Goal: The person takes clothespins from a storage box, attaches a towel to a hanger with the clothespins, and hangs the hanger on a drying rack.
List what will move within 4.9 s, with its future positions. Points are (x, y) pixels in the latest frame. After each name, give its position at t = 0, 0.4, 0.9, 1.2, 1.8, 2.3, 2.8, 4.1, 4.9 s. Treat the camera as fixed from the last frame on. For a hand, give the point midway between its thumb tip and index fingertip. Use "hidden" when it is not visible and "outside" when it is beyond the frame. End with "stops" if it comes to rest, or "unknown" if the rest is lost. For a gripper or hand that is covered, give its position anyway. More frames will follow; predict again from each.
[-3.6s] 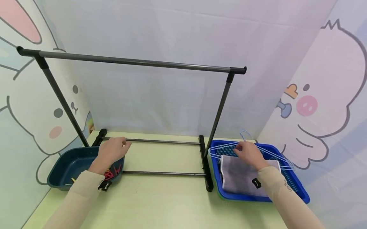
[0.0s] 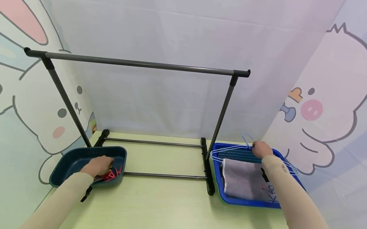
light blue wire hanger: (251, 148) (251, 147) (251, 147) (252, 147) (251, 146) (252, 145) (254, 143) (260, 136) (262, 133)
gray towel with lettering: (251, 180) (251, 180) (251, 180) (251, 180) (251, 180) (252, 181) (253, 182) (257, 181) (259, 179)
yellow clothespin: hidden hidden hidden (110, 165) (110, 162) (111, 157) (111, 154) (117, 152) (122, 152)
left hand: (108, 169) (108, 169) (109, 168) (108, 169) (109, 168) (111, 163) (111, 159) (117, 158) (123, 156)
right hand: (256, 150) (254, 150) (254, 147) (255, 147) (252, 142) (252, 144) (256, 141) (263, 133) (265, 130)

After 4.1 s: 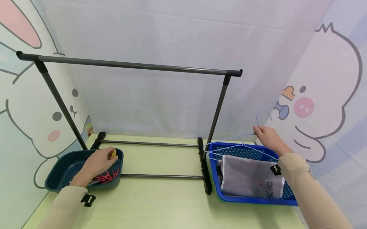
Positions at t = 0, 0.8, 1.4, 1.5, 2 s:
light blue wire hanger: (254, 134) (256, 131) (260, 125) (260, 124) (258, 120)
gray towel with lettering: (252, 177) (252, 174) (253, 171) stops
yellow clothespin: (114, 154) (119, 154) (129, 152) (131, 152) (153, 151)
left hand: (114, 160) (120, 157) (130, 156) (132, 156) (152, 155)
right hand: (257, 131) (259, 128) (262, 122) (263, 122) (262, 117)

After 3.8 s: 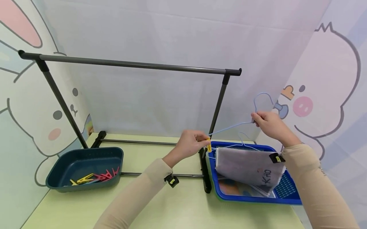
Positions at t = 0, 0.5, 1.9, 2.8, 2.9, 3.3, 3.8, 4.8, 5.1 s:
light blue wire hanger: (253, 123) (252, 124) (254, 125) (254, 126) (254, 125) (254, 125) (257, 122) (261, 115) (262, 112)
gray towel with lettering: (249, 168) (248, 169) (250, 171) (250, 170) (250, 170) (250, 169) (250, 168) (251, 162) (251, 160)
yellow clothespin: (209, 145) (213, 142) (222, 147) (222, 148) (222, 148) (223, 147) (223, 142) (224, 136) (224, 133)
left hand: (211, 143) (217, 140) (227, 148) (227, 151) (227, 151) (227, 148) (226, 143) (170, 146) (156, 145)
right hand: (256, 120) (254, 122) (256, 123) (255, 123) (256, 123) (256, 122) (258, 119) (264, 111) (265, 108)

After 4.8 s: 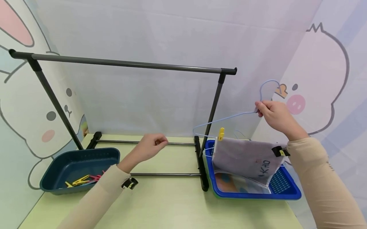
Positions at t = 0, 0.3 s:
left hand: (167, 145) (154, 145)

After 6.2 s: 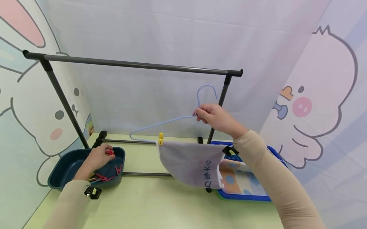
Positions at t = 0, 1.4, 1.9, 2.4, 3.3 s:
red clothespin: (110, 152) (117, 153) (132, 157) (148, 159) (172, 157)
left hand: (111, 155) (119, 158) (132, 163) (149, 166) (174, 162)

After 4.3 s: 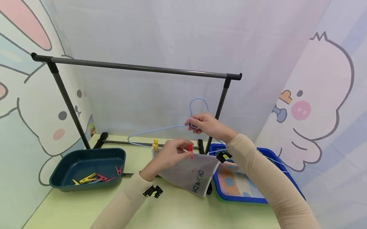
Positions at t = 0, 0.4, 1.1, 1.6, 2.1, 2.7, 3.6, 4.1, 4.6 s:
light blue wire hanger: (188, 126) (187, 126) (184, 127) (184, 128) stops
red clothespin: (190, 151) (193, 148) (199, 151) (204, 154) (205, 154) (206, 158) stops
left hand: (194, 151) (195, 149) (201, 152) (207, 153) (208, 153) (210, 158) (211, 163) (210, 162) (207, 161)
right hand: (187, 124) (186, 124) (184, 125) stops

